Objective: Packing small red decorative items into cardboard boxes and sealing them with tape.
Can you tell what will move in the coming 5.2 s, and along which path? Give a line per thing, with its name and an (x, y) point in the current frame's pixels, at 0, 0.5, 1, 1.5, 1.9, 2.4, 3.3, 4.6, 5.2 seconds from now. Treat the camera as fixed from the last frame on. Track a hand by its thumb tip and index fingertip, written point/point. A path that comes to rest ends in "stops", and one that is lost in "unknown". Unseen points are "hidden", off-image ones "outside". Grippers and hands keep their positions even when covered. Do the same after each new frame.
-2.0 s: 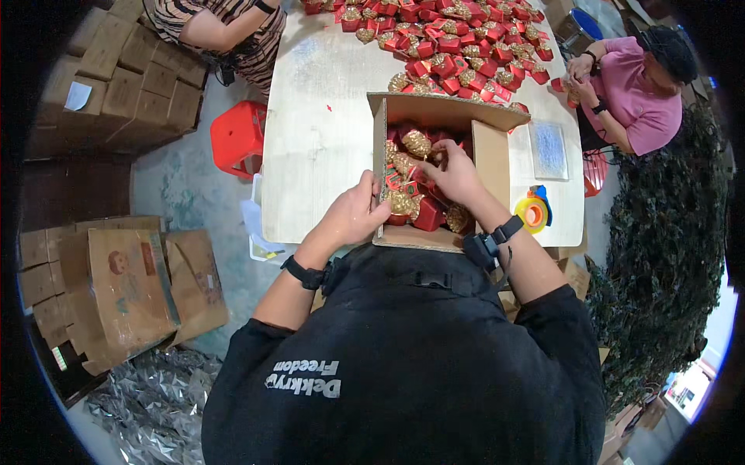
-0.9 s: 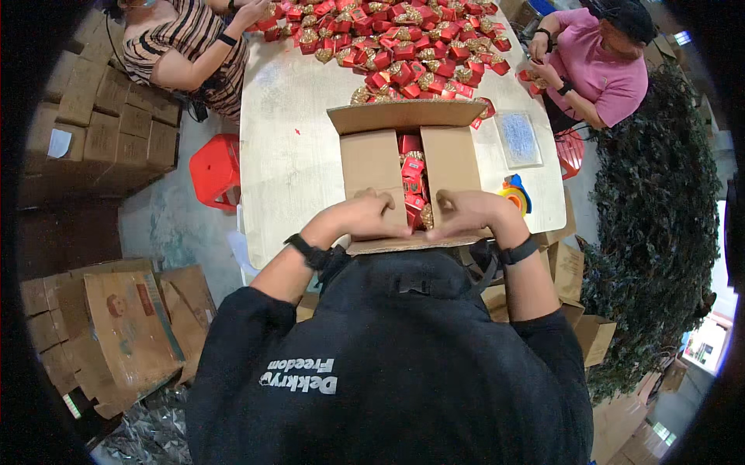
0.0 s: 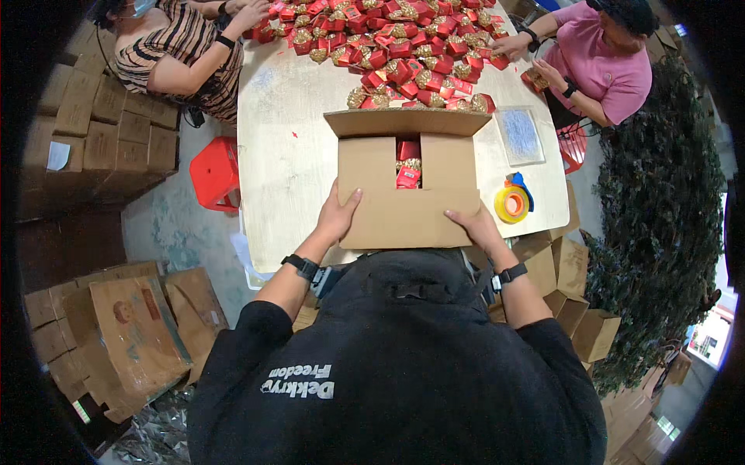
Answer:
cardboard box packed with red ornaments: (407, 186) (399, 187) (402, 186) (406, 180) (409, 188) (402, 183) (402, 185) (409, 203) (413, 206)
left hand: (360, 192)/(345, 174) (348, 191)/(325, 172) (390, 207)/(368, 167) (399, 163)/(382, 116) (397, 191)/(359, 150) (398, 218)/(373, 163) (400, 169)/(369, 124) (397, 202)/(387, 153) (365, 180)/(344, 159)
right hand: (448, 213)/(456, 195) (436, 213)/(473, 189) (415, 212)/(442, 169) unknown

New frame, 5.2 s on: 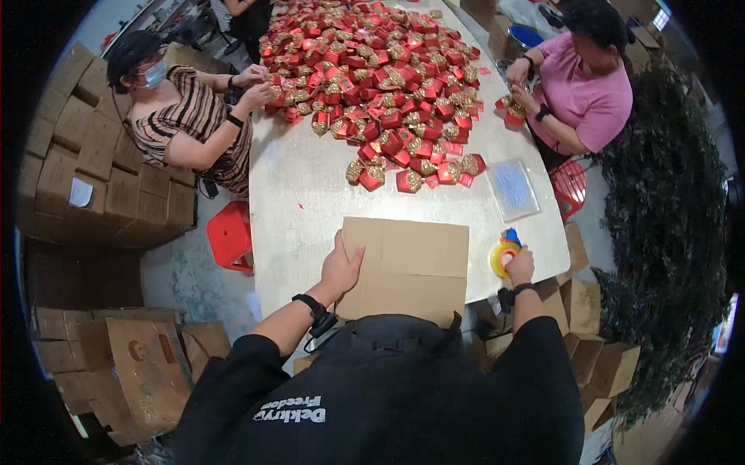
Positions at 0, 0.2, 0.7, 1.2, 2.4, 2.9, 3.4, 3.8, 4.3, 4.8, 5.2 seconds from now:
cardboard box packed with red ornaments: (404, 271) (405, 270) (400, 267) (395, 267) (407, 258) (406, 264) (411, 260) (406, 253) (371, 232) (346, 245) (338, 250)
blue and orange tape dispenser with yellow roll: (505, 255) (493, 271) (471, 243) (387, 269) (375, 268) (510, 268) (495, 271) (488, 283) (423, 307) (395, 294) (372, 305)
left hand: (362, 248)/(343, 229) (362, 248)/(341, 229) (366, 244)/(347, 220) (367, 245)/(371, 242) (361, 242)/(360, 251) (360, 247)/(354, 253) (364, 241)/(355, 241) (363, 219)/(356, 219) (422, 275)/(408, 232) (363, 279)/(367, 267) (354, 291)/(367, 293)
right hand: (514, 257)/(524, 249) (498, 272)/(507, 272) (486, 250)/(491, 211) (415, 272)/(389, 250) (408, 272)/(384, 254) (535, 277)/(504, 261) (516, 279)/(491, 263) (494, 288)/(477, 271) (428, 311)/(412, 295) (421, 307)/(394, 282) (412, 316)/(369, 290)

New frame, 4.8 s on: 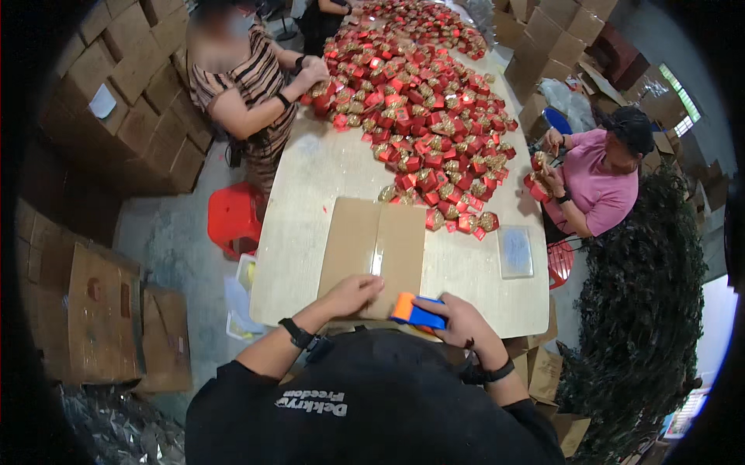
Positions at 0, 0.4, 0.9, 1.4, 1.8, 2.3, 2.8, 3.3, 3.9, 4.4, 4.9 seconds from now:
cardboard box packed with red ornaments: (375, 258) (371, 260) (371, 260) (365, 261) (345, 244) (332, 261) (332, 276) (326, 275) (363, 251) stops
blue and orange tape dispenser with yellow roll: (419, 313) (398, 318) (454, 323) (420, 326) (353, 319) (432, 322) (452, 334) (451, 336) (434, 276) (390, 318) (419, 321)
left hand: (381, 294)/(384, 285) (372, 303)/(381, 307) (296, 295)/(301, 299) (299, 276)/(303, 284) (313, 259)/(276, 257) (284, 242)/(272, 244) (325, 221)/(299, 214) (297, 252)/(293, 255) (320, 293)/(318, 296) (363, 305)/(372, 313) (306, 286)/(312, 296)
right hand: (433, 331)/(415, 302) (424, 337)/(396, 303) (474, 333)/(450, 318) (421, 329)/(410, 305) (361, 318)/(363, 312) (428, 321)/(437, 311) (451, 332)/(460, 327) (446, 336)/(461, 322) (440, 299)/(444, 267) (411, 339)/(387, 312) (446, 340)/(421, 317)

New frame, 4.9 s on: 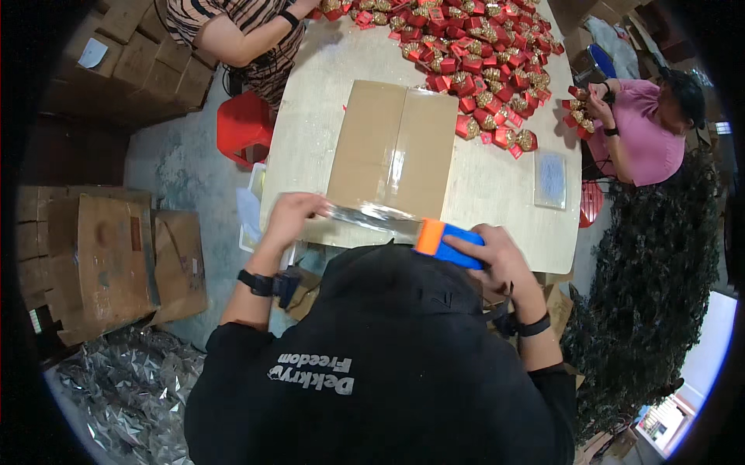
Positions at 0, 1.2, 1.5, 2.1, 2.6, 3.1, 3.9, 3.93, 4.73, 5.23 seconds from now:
cardboard box packed with red ornaments: (393, 153) (406, 151) (405, 146) (406, 147) (409, 140) stops
blue and orange tape dispenser with yellow roll: (449, 244) (506, 232) stops
left hand: (320, 195)/(327, 206) (390, 204)/(362, 157) (422, 214)/(425, 170) (429, 217)/(427, 169) (450, 205)/(443, 155) (422, 203)/(421, 161) (376, 189)/(371, 160) stops
right hand: (475, 269)/(451, 239) (495, 228)/(501, 233) (428, 188)/(448, 160) (441, 183)/(460, 166) (477, 168)/(454, 173) (455, 175)/(442, 175) (455, 179)/(441, 186) stops

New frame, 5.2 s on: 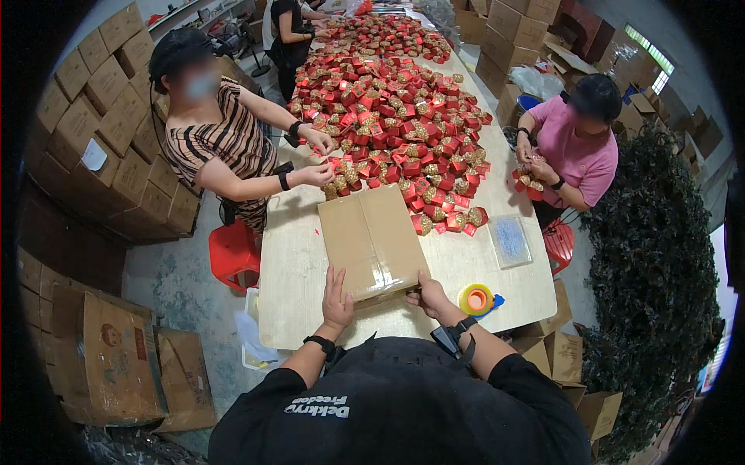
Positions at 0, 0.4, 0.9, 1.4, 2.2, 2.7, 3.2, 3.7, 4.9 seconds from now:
cardboard box packed with red ornaments: (372, 244) (373, 243) (373, 244) (373, 243) (372, 244) (371, 242) (380, 262) (380, 321) (558, 445)
left hand: (351, 292)/(342, 269) (351, 292)/(342, 269) (351, 292)/(342, 269) (351, 292)/(342, 269) (351, 293)/(342, 270) (349, 276)/(338, 259) (360, 209)/(339, 216) (328, 289)/(342, 299) (548, 426)/(554, 406)
right hand: (419, 271)/(408, 283) (420, 271)/(409, 281) (420, 270)/(409, 281) (420, 270)/(410, 280) (419, 272)/(420, 274) (418, 271)/(417, 274) (425, 289)/(426, 290) (412, 355)/(410, 353) outside

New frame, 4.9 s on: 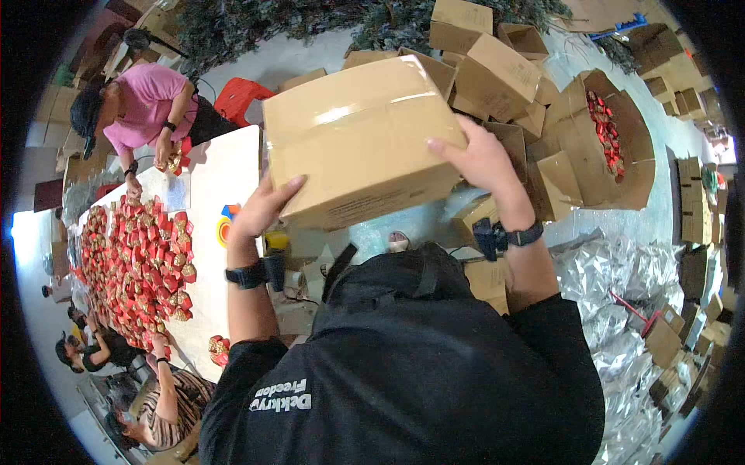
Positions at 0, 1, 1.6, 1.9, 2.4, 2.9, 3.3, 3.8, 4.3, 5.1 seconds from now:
cardboard box packed with red ornaments: (363, 139) (474, 178) (549, 250) (562, 266) hidden hidden hidden hidden hidden hidden
empty open cardboard box: hidden hidden (391, 173) (391, 173) (391, 173) (391, 173) (386, 178) (408, 184) (408, 223) (252, 301)
taped printed cardboard box: hidden hidden (440, 159) (462, 174) (478, 192) (515, 224) (523, 228) (523, 228) hidden hidden
taped printed cardboard box: hidden hidden (485, 222) (507, 245) (558, 188) (558, 188) (558, 188) (558, 188) hidden hidden
left hand: (300, 180)/(296, 159) (381, 189)/(384, 186) (398, 169)/(413, 176) (420, 167)/(424, 177) (440, 203)/(440, 201) (482, 252)/(487, 244) (369, 192)/(358, 198) (381, 201)/(379, 203) (438, 222)/(435, 236) (240, 325)/(231, 302)
right hand: (430, 145)/(444, 127) (549, 174)/(551, 168) (591, 268)/(590, 264) (566, 315)/(565, 311) (513, 295)/(502, 295) (486, 261)/(482, 257) (467, 284)/(486, 278) (457, 280)/(459, 277) (477, 203)/(476, 204) (267, 236)/(275, 242)

